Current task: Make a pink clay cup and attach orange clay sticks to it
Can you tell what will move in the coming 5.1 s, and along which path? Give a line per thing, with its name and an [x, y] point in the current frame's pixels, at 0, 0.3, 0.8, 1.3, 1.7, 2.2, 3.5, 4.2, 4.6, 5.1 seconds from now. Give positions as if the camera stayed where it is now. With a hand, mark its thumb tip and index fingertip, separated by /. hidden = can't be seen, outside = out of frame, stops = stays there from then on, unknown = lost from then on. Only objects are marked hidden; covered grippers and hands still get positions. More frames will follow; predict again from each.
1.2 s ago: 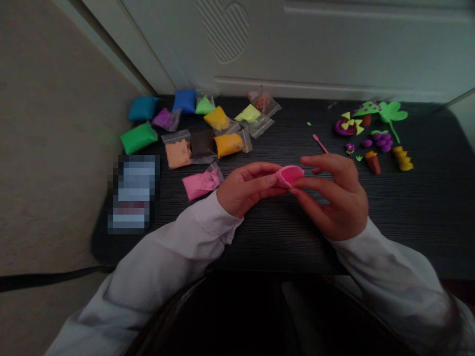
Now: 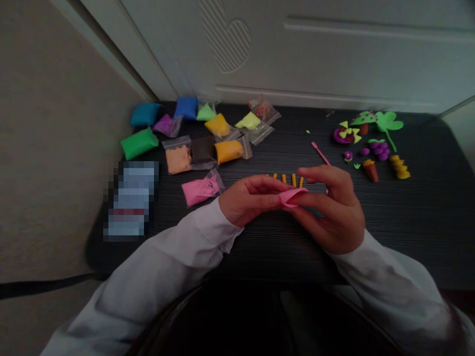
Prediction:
pink clay cup: [292, 198] [292, 198] [291, 193] [293, 187] [290, 191] [287, 191] [292, 191] [290, 184] stops
left hand: [283, 202]/[289, 189] [283, 203]/[288, 189] [283, 203]/[287, 184] [281, 194]/[281, 179] [282, 194]/[282, 180] [282, 193]/[285, 177] [284, 193]/[289, 184] [281, 186]/[285, 179] [282, 190]/[288, 179] [283, 192]/[285, 179]
right hand: [293, 207]/[290, 203] [291, 207]/[290, 201] [290, 205]/[291, 199] [291, 203]/[289, 194] [288, 204]/[289, 199] [289, 203]/[291, 201] [291, 202]/[294, 198] [297, 199]/[295, 190] [298, 200]/[296, 192] [296, 199]/[294, 195]

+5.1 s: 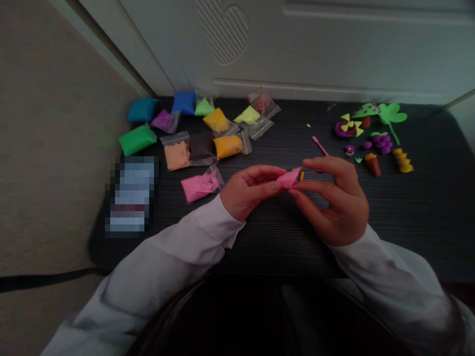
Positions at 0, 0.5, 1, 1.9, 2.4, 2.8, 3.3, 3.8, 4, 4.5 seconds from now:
left hand: [283, 186]/[284, 173] [283, 184]/[286, 174] [285, 193]/[287, 174] [283, 186]/[287, 174] [280, 183]/[285, 173] [280, 181]/[285, 170] [285, 191]/[283, 174] [283, 191]/[280, 168] [283, 191]/[278, 167] [284, 199]/[283, 174]

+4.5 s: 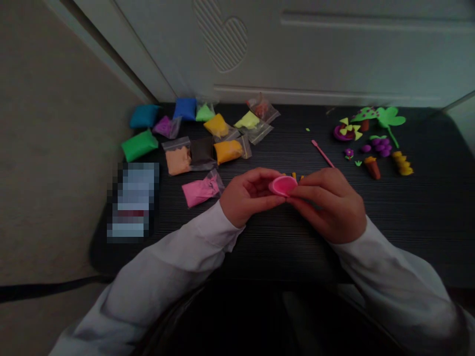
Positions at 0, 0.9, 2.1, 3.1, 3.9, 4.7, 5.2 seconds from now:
pink clay cup: [284, 186] [287, 187] [290, 196] [290, 192] [286, 189] [285, 183] [285, 182]
left hand: [284, 203]/[283, 179] [283, 205]/[289, 181] [285, 198]/[293, 187] [284, 197]/[292, 183] [280, 189]/[284, 180] [276, 187]/[277, 174] [279, 194]/[278, 179]

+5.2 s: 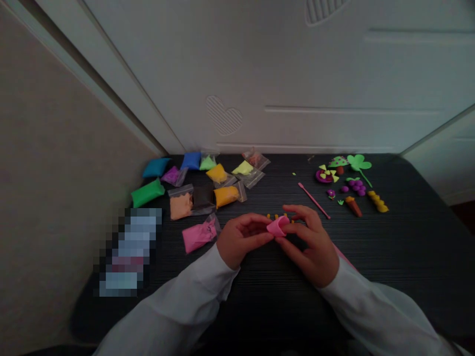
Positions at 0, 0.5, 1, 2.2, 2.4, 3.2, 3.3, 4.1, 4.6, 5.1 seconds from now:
left hand: [273, 239]/[271, 224] [270, 235]/[270, 229] [272, 238]/[271, 228] [274, 236]/[270, 230] [278, 247]/[278, 224] [274, 239]/[274, 224] [272, 235]/[274, 223] [271, 237]/[270, 218] [276, 244]/[274, 221] [264, 227]/[271, 221]
right hand: [281, 239]/[278, 233] [283, 247]/[278, 239] [282, 241]/[278, 238] [281, 240]/[276, 238] [282, 243]/[279, 232] [279, 247]/[280, 237] [279, 247]/[280, 235] [282, 237]/[279, 221] [283, 238]/[275, 223] [283, 239]/[278, 225]

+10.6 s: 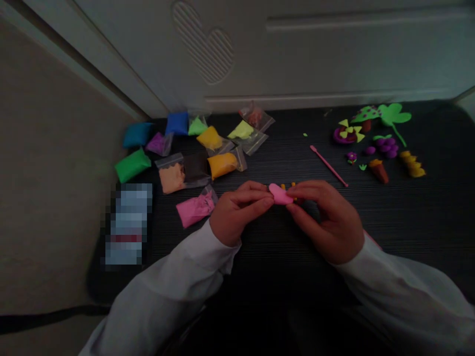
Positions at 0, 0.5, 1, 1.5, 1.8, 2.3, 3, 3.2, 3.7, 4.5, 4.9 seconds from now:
left hand: [271, 203]/[277, 200] [273, 201]/[277, 199] [277, 208]/[281, 203] [279, 213]/[284, 203] [277, 211]/[282, 203] [277, 207]/[281, 201] [281, 211]/[282, 203] [280, 211]/[282, 205] [281, 213]/[281, 205] [280, 215]/[280, 205] [281, 217]/[285, 204]
right hand: [293, 209]/[286, 196] [292, 209]/[286, 193] [286, 214]/[284, 199] [285, 215]/[285, 201] [284, 214]/[283, 200] [285, 216]/[281, 194] [282, 217]/[280, 198] [281, 220]/[278, 194] [285, 216]/[281, 192] stops

